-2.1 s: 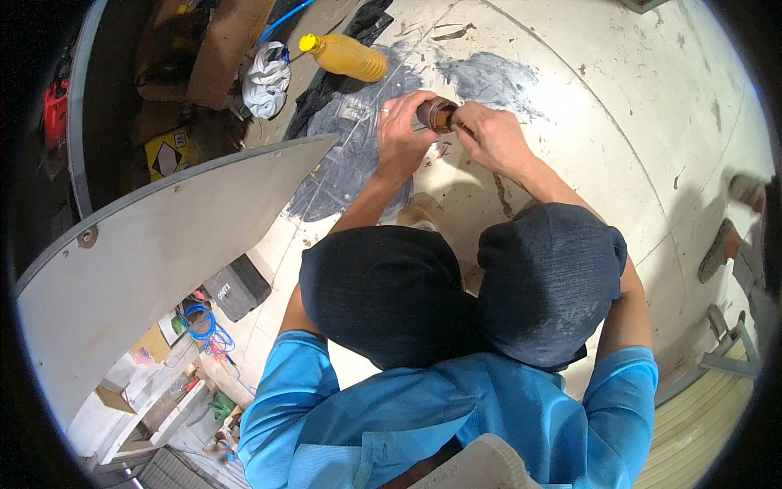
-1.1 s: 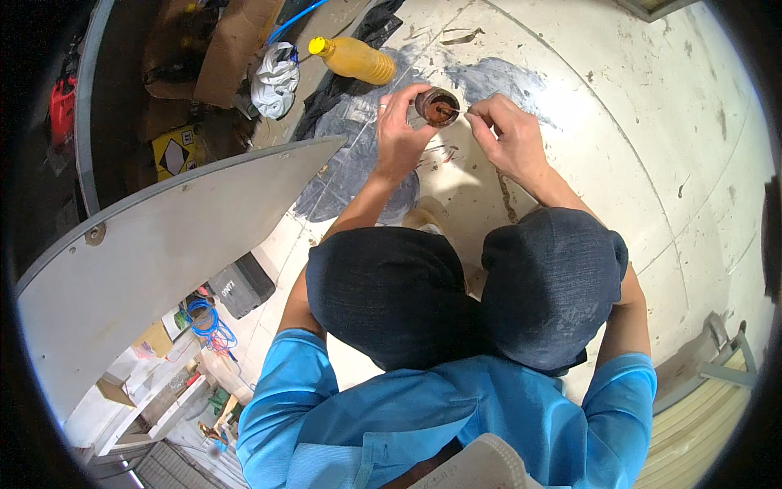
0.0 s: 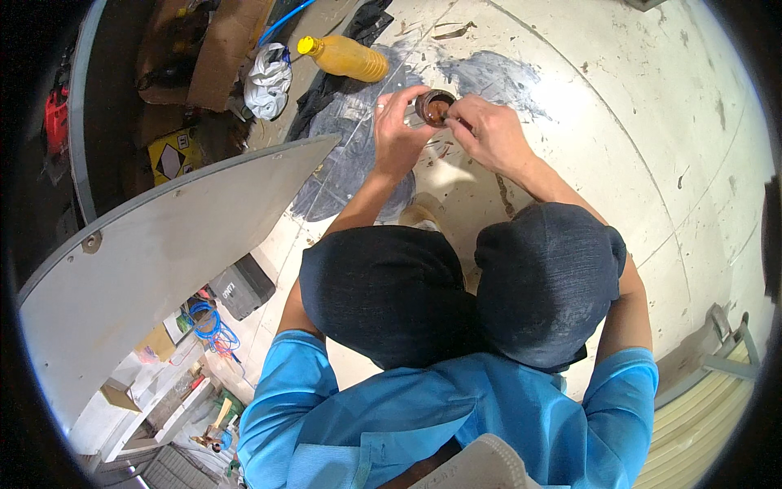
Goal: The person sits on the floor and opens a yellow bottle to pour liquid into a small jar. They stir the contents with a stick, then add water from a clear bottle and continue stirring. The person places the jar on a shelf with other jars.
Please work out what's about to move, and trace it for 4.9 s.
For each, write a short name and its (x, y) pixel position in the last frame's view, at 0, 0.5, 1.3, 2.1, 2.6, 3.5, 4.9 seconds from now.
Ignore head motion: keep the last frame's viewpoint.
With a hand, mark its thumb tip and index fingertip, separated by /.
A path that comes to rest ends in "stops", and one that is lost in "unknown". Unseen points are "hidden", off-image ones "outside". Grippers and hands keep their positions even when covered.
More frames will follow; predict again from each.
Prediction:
thin stirring stick: (445, 117) (446, 116) (454, 108) (452, 125) (453, 124) (454, 108) (459, 110)

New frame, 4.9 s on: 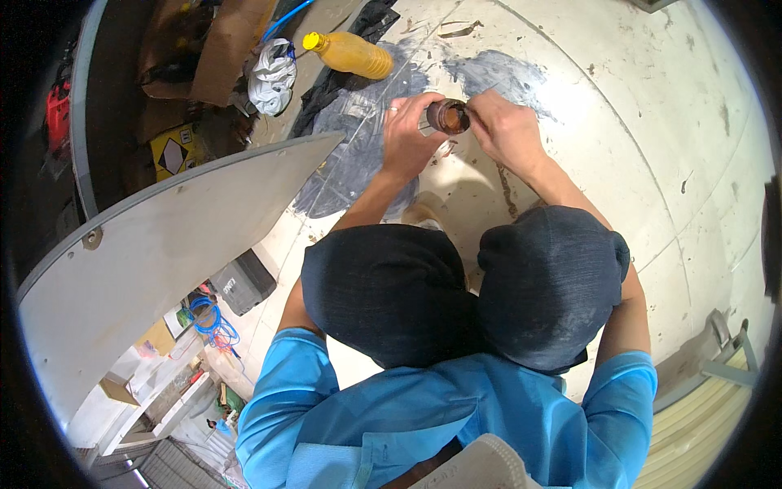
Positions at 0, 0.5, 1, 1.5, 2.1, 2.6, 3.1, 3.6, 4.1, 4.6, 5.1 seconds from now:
thin stirring stick: (466, 110) (466, 112) (464, 108) (465, 113) (460, 121) (455, 125) (455, 126) (467, 114) (458, 116) stops

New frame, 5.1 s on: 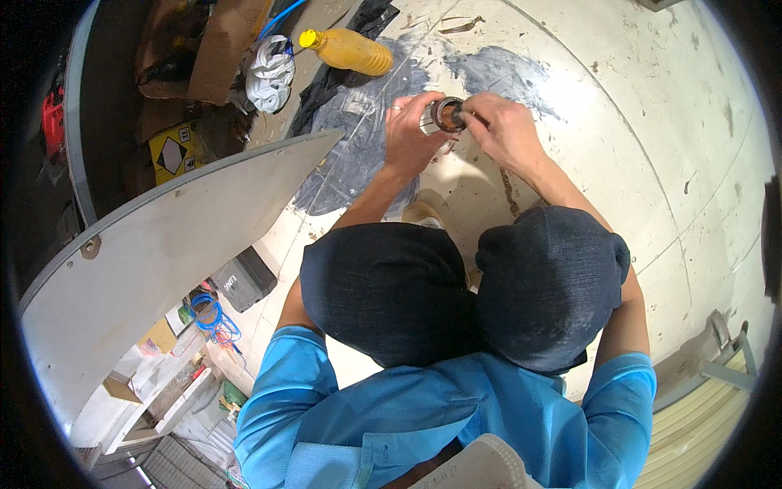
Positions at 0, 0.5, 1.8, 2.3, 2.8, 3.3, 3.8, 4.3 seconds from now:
thin stirring stick: (461, 115) (475, 107) hidden hidden hidden hidden hidden hidden
yellow plastic bottle: (351, 51) (351, 51) (373, 106) (403, 173) (399, 179) (390, 174) (394, 159) (392, 158)
yellow bottle cap: (307, 38) (307, 38) (360, 61) (428, 131) (445, 137) (488, 95) (512, 141) (509, 151)
left hand: (455, 135)/(443, 100) (461, 128)/(448, 97) (400, 123)/(371, 88) (407, 196)/(409, 146) (388, 190)/(419, 159) (393, 180)/(407, 151) (405, 167)/(416, 135) (403, 163)/(416, 136)
right hand: (467, 119)/(465, 113) (475, 107)/(481, 104) (462, 85)/(474, 82) (431, 132)/(446, 124) (455, 143)/(452, 129) (491, 107)/(487, 83) (508, 151)/(510, 132) (503, 159)/(507, 143)

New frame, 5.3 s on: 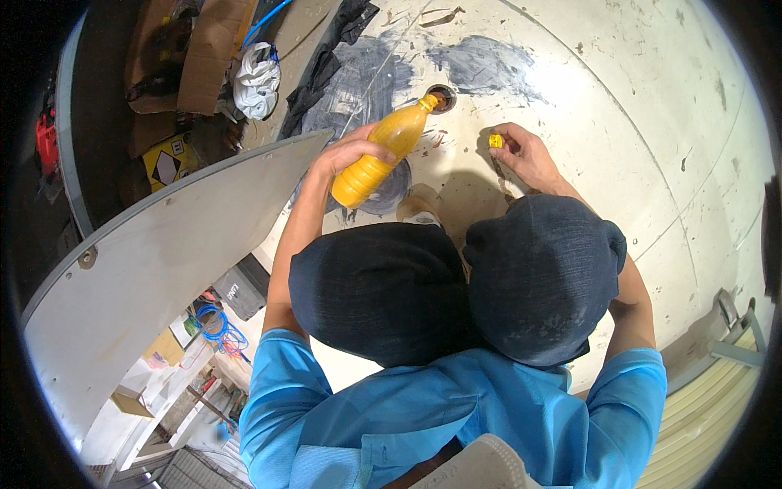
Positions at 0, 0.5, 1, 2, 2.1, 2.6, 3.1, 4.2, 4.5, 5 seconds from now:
yellow plastic bottle: (380, 153) (383, 153) (392, 151) (395, 146) (392, 151) (385, 157) (383, 161) (375, 183) (378, 162) (387, 166)
yellow bottle cap: (495, 142) (496, 129) (454, 91) (429, 112) (429, 115) (428, 114) (426, 115) (420, 140) (422, 97) (440, 112)
left hand: (389, 158)/(402, 131) (389, 162)/(401, 131) (399, 171)/(404, 125) (399, 171)/(413, 124) (392, 178)/(415, 128) (387, 181)/(413, 128) (375, 179)/(416, 134) (344, 185)/(418, 181) (360, 180)/(422, 141) (370, 177)/(427, 147)
right hand: (493, 151)/(493, 135) (493, 139)/(493, 122) (455, 103)/(456, 80) (443, 115)/(422, 101) (447, 123)/(422, 111) (439, 126)/(417, 102) (434, 129)/(417, 107) (435, 151)/(407, 127) (431, 126)/(426, 88) (445, 137)/(436, 109)

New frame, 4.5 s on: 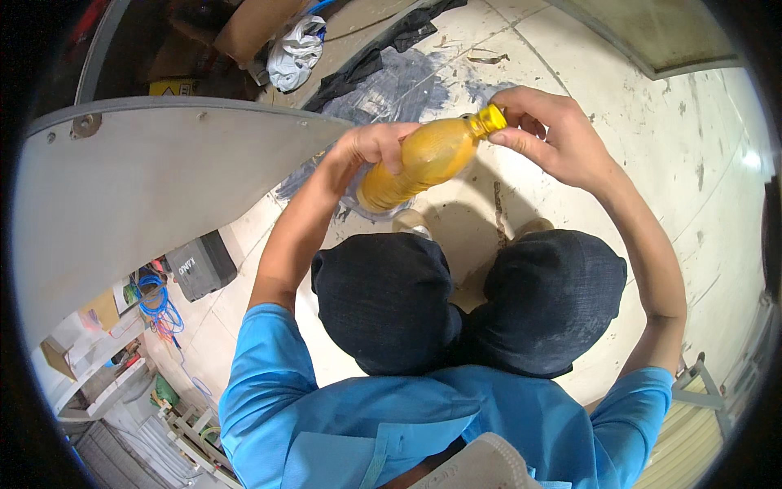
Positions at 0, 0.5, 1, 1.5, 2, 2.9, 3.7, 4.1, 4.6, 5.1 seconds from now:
yellow plastic bottle: (423, 161) (427, 169) (424, 179) (432, 159) (441, 143) (343, 12) (306, 27) stops
yellow bottle cap: (492, 117) (498, 136) (502, 155) (501, 119) (498, 93) outside (271, 8) stops
left hand: (389, 176)/(450, 158) (398, 176)/(451, 165) (382, 180)/(447, 185) (423, 181)/(459, 145) (446, 169)/(454, 125) (381, 22)/(331, 10) (334, 33)/(300, 46) (465, 147)/(457, 112) (460, 152)/(456, 122) (465, 154)/(463, 119)
right hand: (495, 143)/(494, 112) (499, 156)/(495, 131) (506, 167)/(491, 143) (496, 129)/(497, 105) (496, 100)/(508, 90) (528, 72)/(533, 68) (484, 138)/(489, 129) (478, 136)/(479, 130) (477, 149)/(476, 138) (484, 152)/(485, 143)

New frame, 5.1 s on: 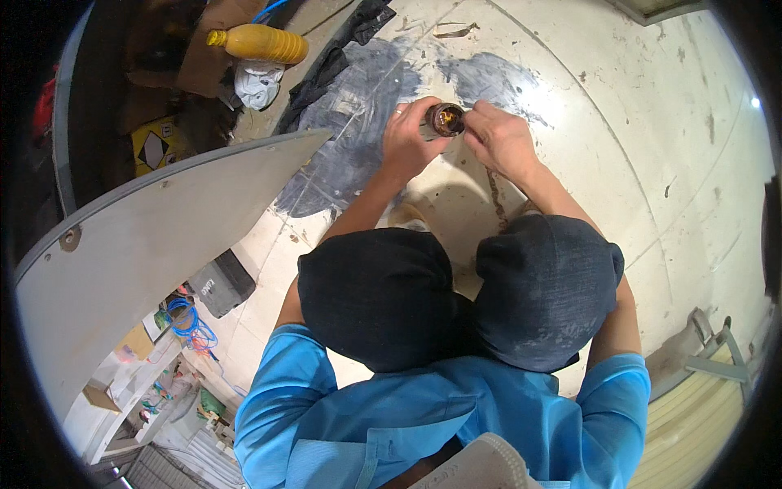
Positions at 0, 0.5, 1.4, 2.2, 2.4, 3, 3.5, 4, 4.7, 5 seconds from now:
small glass jar of brown paste: (444, 121) (447, 121) (448, 123) (451, 121) (451, 121) (449, 121) (385, 44) hidden hidden hidden
thin stirring stick: (459, 123) (461, 126) (461, 130) (462, 122) (459, 127) (463, 124) (446, 46) hidden hidden hidden
left hand: (447, 139)/(438, 103) (448, 137)/(439, 101) (443, 137)/(439, 103) (444, 137)/(440, 105) (446, 137)/(442, 104) (443, 136)/(440, 103) (436, 69)/(411, 34) unknown
right hand: (464, 136)/(462, 126) (466, 133)/(463, 123) (467, 136)/(469, 130) (469, 131)/(472, 126) (470, 131)/(470, 125) (464, 134)/(469, 130) (454, 53)/(452, 45) unknown

